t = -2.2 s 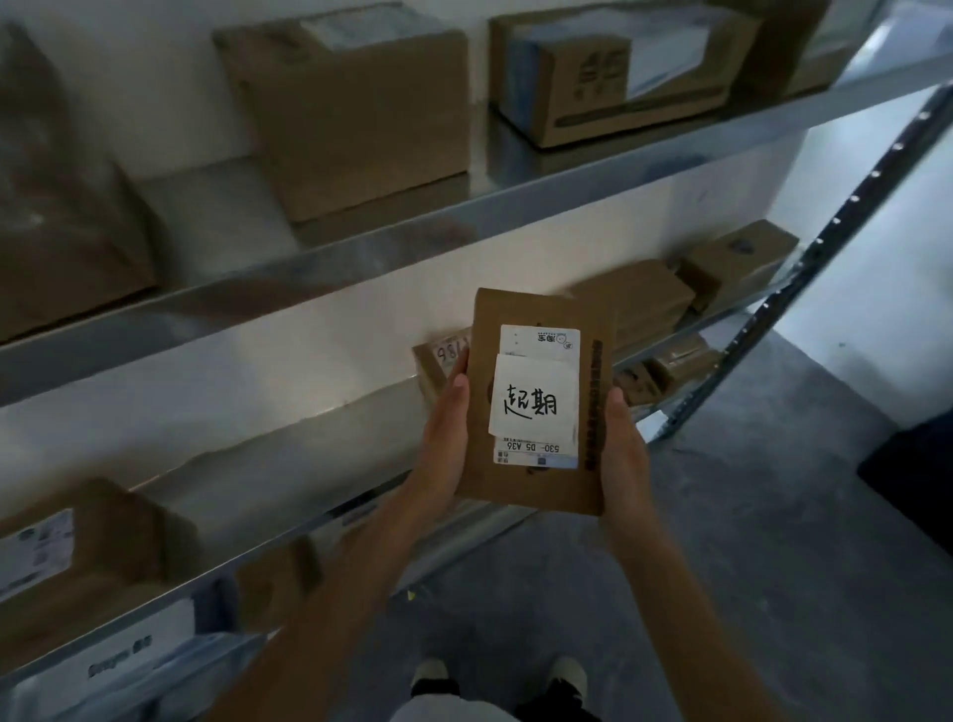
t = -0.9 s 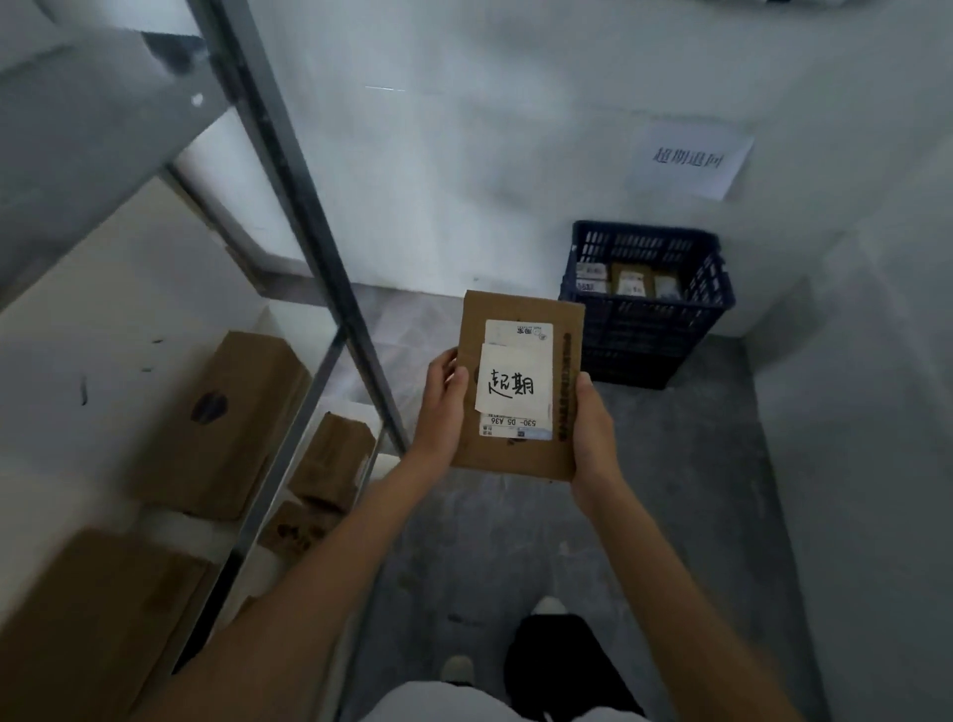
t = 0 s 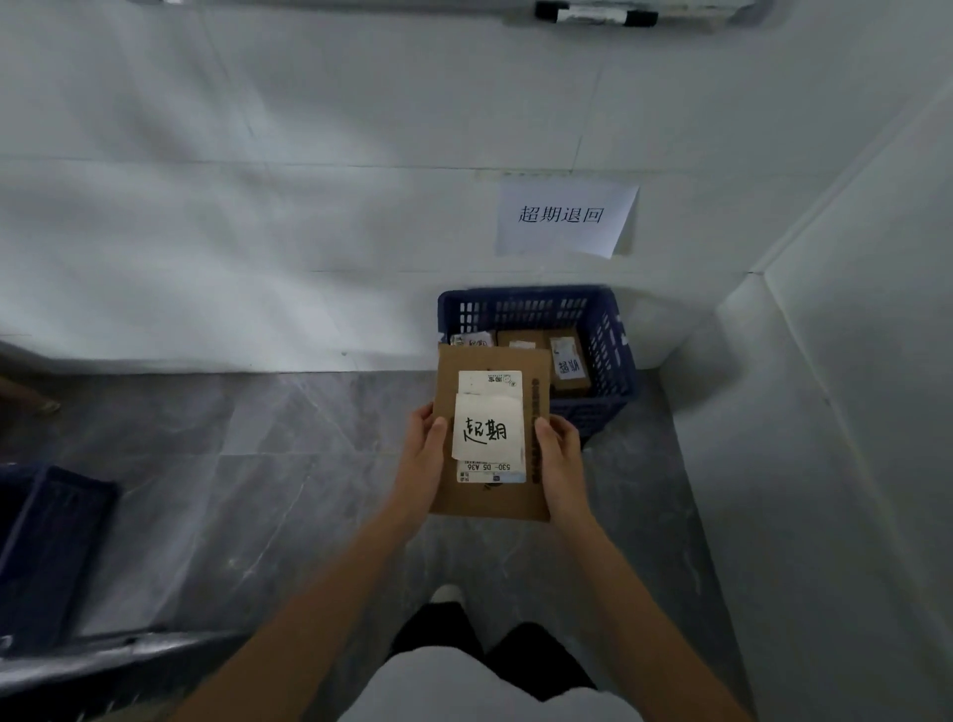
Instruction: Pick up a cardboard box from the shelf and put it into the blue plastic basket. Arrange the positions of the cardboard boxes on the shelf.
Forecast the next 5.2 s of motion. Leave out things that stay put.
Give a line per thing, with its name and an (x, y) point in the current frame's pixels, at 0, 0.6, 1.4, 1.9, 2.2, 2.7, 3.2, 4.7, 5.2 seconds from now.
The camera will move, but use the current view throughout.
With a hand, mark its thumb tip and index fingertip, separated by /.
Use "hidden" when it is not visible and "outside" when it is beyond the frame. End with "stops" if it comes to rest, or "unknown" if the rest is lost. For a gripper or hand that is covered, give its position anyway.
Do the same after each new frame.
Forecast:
wide cardboard box with handwritten note: (491, 432) (597, 317) (580, 335) (577, 332) (587, 313) (597, 286) hidden hidden hidden
left hand: (440, 416)/(440, 404) (561, 321)/(552, 317) (554, 341)/(549, 334) (555, 340)/(547, 330) (560, 315)/(549, 310) (466, 290)/(433, 270) (66, 503)/outside unknown
right hand: (539, 421)/(542, 418) (624, 317)/(616, 319) (595, 323)/(594, 339) (587, 322)/(594, 334) (594, 299)/(590, 305) (471, 248)/(461, 222) (46, 425)/outside unknown

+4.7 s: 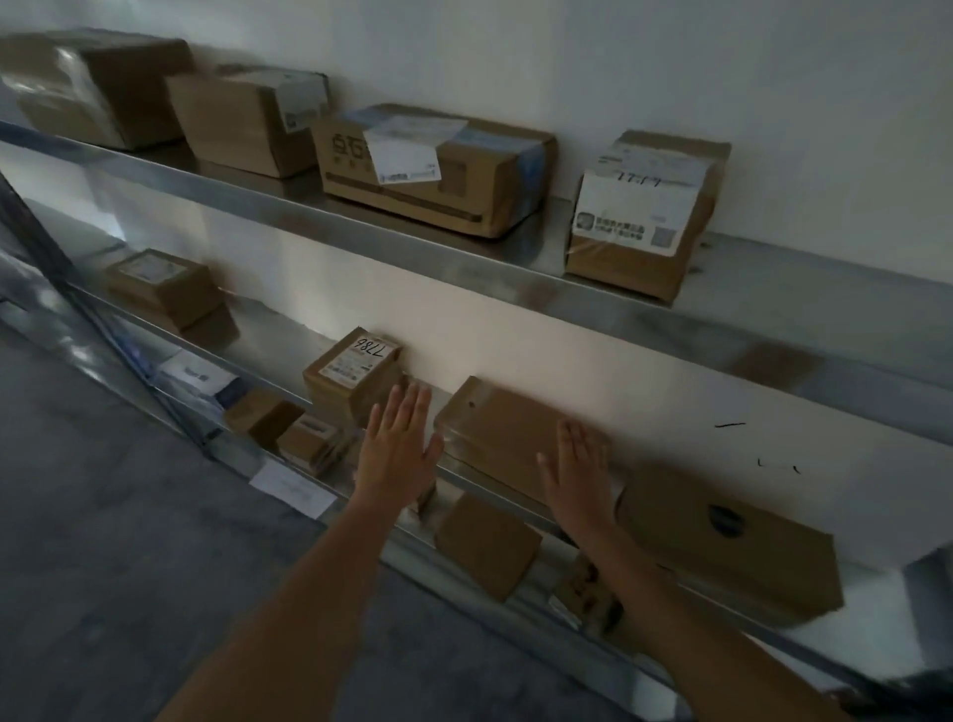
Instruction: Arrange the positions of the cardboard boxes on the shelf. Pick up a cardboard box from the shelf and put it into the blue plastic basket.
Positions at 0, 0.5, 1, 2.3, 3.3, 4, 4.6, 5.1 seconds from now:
long taped cardboard box with barcode label: (514, 438) (526, 444) (499, 419) (498, 439) (500, 439) (478, 432) stops
left hand: (442, 426)/(423, 383) (458, 421)/(448, 404) (410, 370)/(420, 379) (403, 419)/(410, 421) (422, 415)/(432, 410) (621, 487)/(615, 464) (654, 465)/(672, 483) (679, 445)/(696, 450)
right hand: (542, 449)/(564, 419) (539, 450)/(585, 430) (577, 413)/(573, 431) (517, 419)/(577, 424) (504, 441)/(521, 473) (825, 548)/(859, 573) (888, 575)/(848, 582) (848, 578)/(838, 588)

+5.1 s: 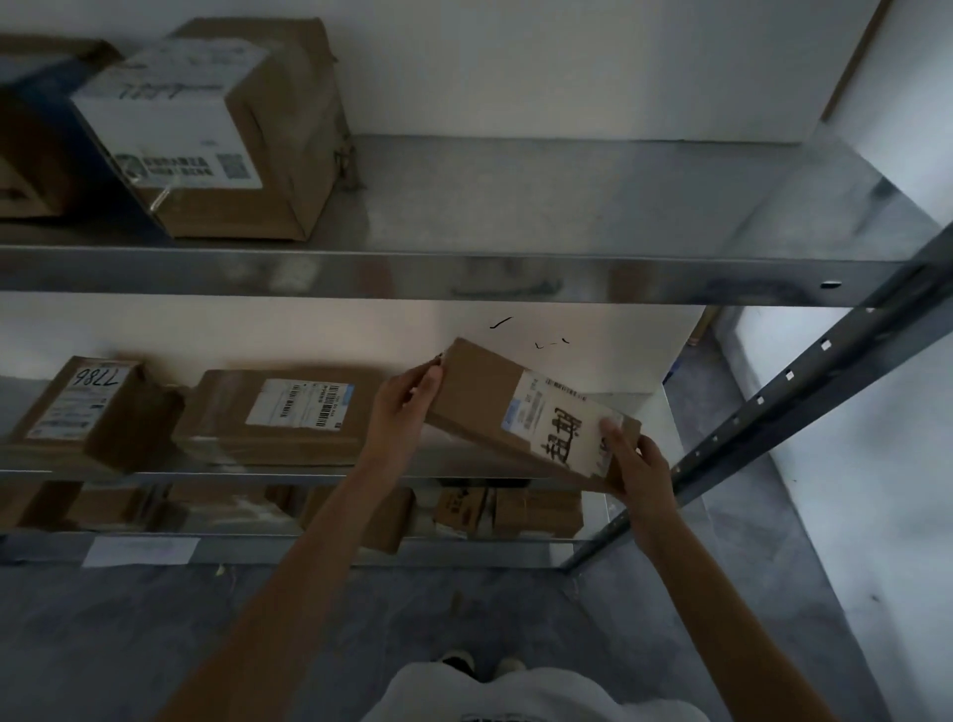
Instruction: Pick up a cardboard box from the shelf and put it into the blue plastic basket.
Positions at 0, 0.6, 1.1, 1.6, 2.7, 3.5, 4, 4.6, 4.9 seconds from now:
long cardboard box with blue logo and handwritten note: (532, 417) (477, 458) (482, 473) (699, 685) outside outside outside outside outside
left hand: (437, 369)/(454, 367) (479, 334)/(489, 340) (508, 352)/(518, 336) (692, 540)/(668, 534) outside outside outside outside outside
right hand: (603, 423)/(605, 430) (487, 541)/(488, 532) (472, 566)/(471, 550) outside outside outside outside outside outside

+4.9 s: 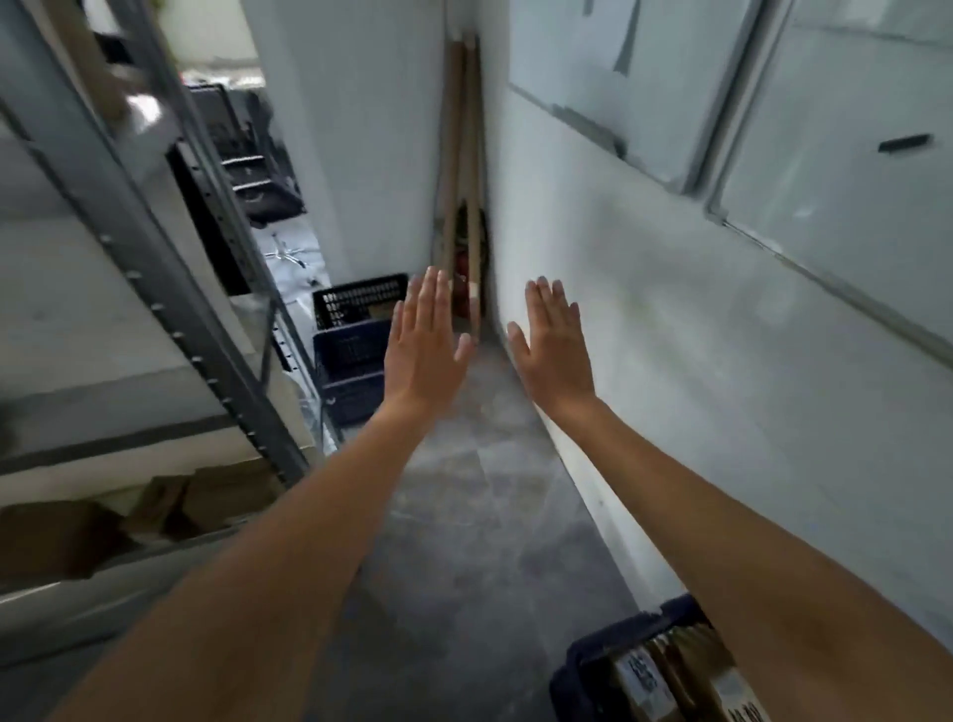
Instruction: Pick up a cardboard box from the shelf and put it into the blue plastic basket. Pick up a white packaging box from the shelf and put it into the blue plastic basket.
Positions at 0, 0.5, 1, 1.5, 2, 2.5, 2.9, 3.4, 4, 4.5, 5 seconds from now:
left hand: (466, 332)/(439, 274) outside outside unknown
right hand: (514, 322)/(533, 283) outside outside outside outside outside outside outside outside outside outside

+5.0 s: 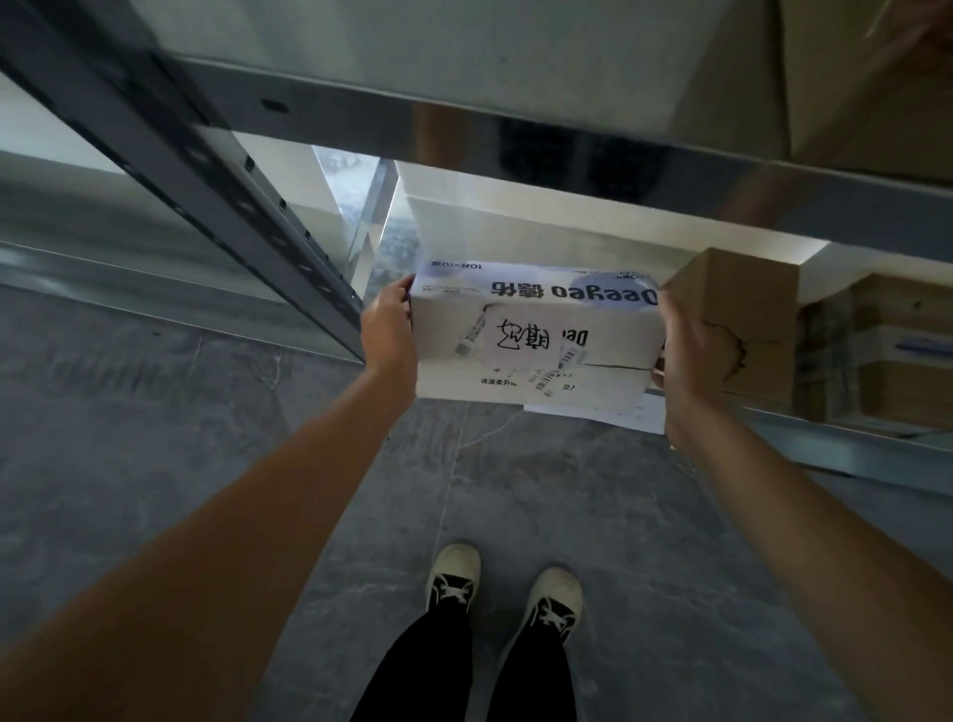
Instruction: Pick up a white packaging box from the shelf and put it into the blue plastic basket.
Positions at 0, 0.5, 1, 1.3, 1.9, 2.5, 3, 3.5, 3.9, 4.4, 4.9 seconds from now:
white Deeyeo packaging box: (536, 342) (537, 420) (720, 521) outside outside outside hidden hidden hidden hidden outside
left hand: (404, 294)/(430, 276) (405, 370)/(430, 337) (535, 452)/(546, 401) (832, 525)/(802, 468) outside outside unknown
right hand: (654, 293)/(639, 319) (663, 378)/(655, 388) (894, 502)/(853, 515) outside outside outside unknown

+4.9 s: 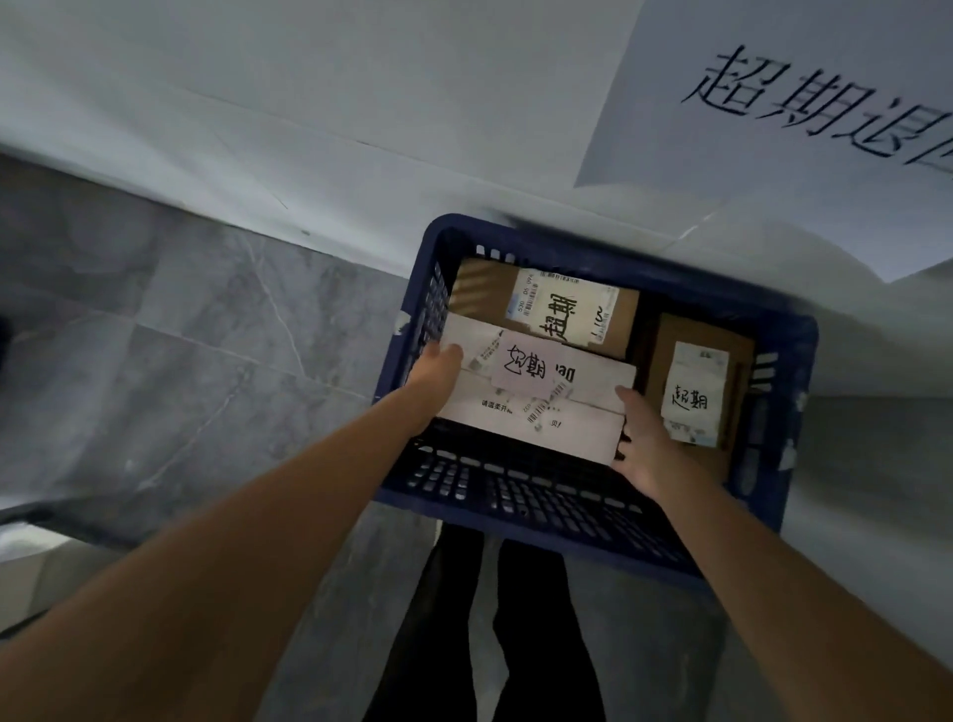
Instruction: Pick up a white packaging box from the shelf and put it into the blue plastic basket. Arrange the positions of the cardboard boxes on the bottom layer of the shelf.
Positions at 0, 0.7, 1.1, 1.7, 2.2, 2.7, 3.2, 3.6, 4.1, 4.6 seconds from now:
white Deeyeo packaging box: (533, 389) (532, 395) outside hidden hidden hidden hidden hidden hidden hidden
left hand: (453, 350)/(448, 343) (446, 373)/(412, 334) unknown
right hand: (611, 391)/(599, 403) (601, 341)/(602, 337) unknown

